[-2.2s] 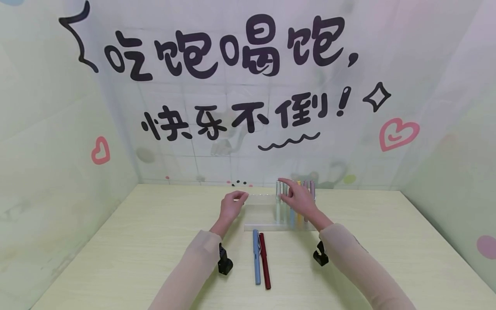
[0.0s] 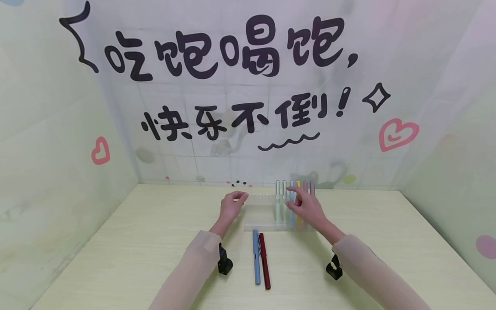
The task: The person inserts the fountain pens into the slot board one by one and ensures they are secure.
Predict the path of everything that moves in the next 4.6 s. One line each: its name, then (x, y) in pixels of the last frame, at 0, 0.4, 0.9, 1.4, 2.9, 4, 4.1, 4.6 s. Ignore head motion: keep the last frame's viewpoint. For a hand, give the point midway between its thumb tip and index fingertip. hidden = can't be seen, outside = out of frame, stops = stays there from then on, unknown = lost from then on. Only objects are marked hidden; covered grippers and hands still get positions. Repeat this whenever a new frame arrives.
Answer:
dark red fountain pen: (264, 261) (264, 261) (264, 261) (264, 261) (264, 262) (270, 265) (275, 265) (278, 263)
right hand: (279, 195) (277, 206) (275, 217) (270, 226) (253, 242) (257, 243) (259, 243) (261, 238)

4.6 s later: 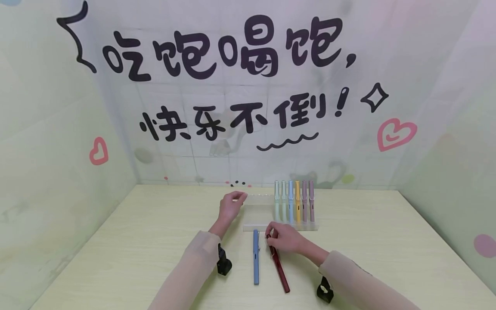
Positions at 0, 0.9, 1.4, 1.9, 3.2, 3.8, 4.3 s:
dark red fountain pen: (277, 263) (275, 247) (277, 237) (276, 228) (274, 200) stops
right hand: (260, 238) (263, 220) (265, 212) (265, 203) (269, 179) (268, 180) (265, 184)

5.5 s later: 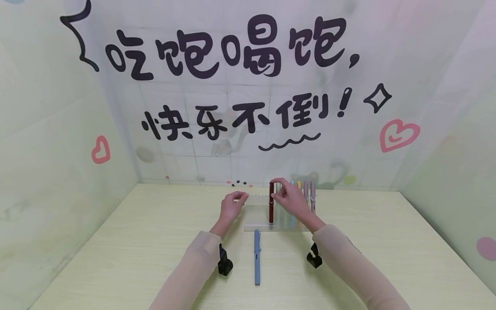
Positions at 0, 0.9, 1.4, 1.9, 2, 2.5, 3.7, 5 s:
slate blue fountain pen: (257, 257) (257, 257) (257, 257) (257, 257) (257, 257) (257, 257) (257, 257) (265, 264)
right hand: (265, 187) (264, 187) (264, 187) (268, 186) (268, 187) (267, 199) (254, 232) (253, 243)

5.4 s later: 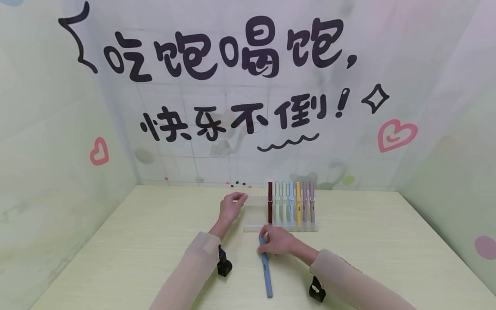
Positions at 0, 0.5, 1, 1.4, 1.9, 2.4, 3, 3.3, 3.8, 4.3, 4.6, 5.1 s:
slate blue fountain pen: (266, 267) (273, 261) (280, 258) (279, 259) (281, 257) (280, 257) (277, 242) (274, 230) (271, 210) (268, 200) stops
right hand: (252, 245) (258, 239) (257, 239) (256, 239) (255, 235) (256, 233) (260, 217) (261, 205) (262, 188) (263, 180) (262, 181) (259, 185)

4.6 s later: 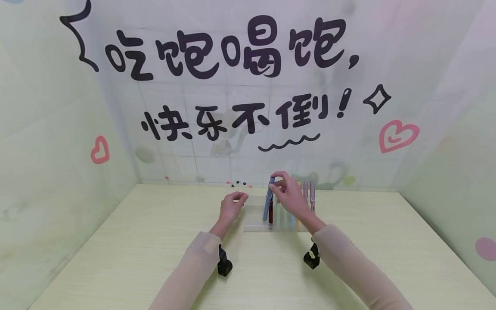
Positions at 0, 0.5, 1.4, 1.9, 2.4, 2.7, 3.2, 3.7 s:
right hand: (263, 181) (260, 185) (257, 188) stops

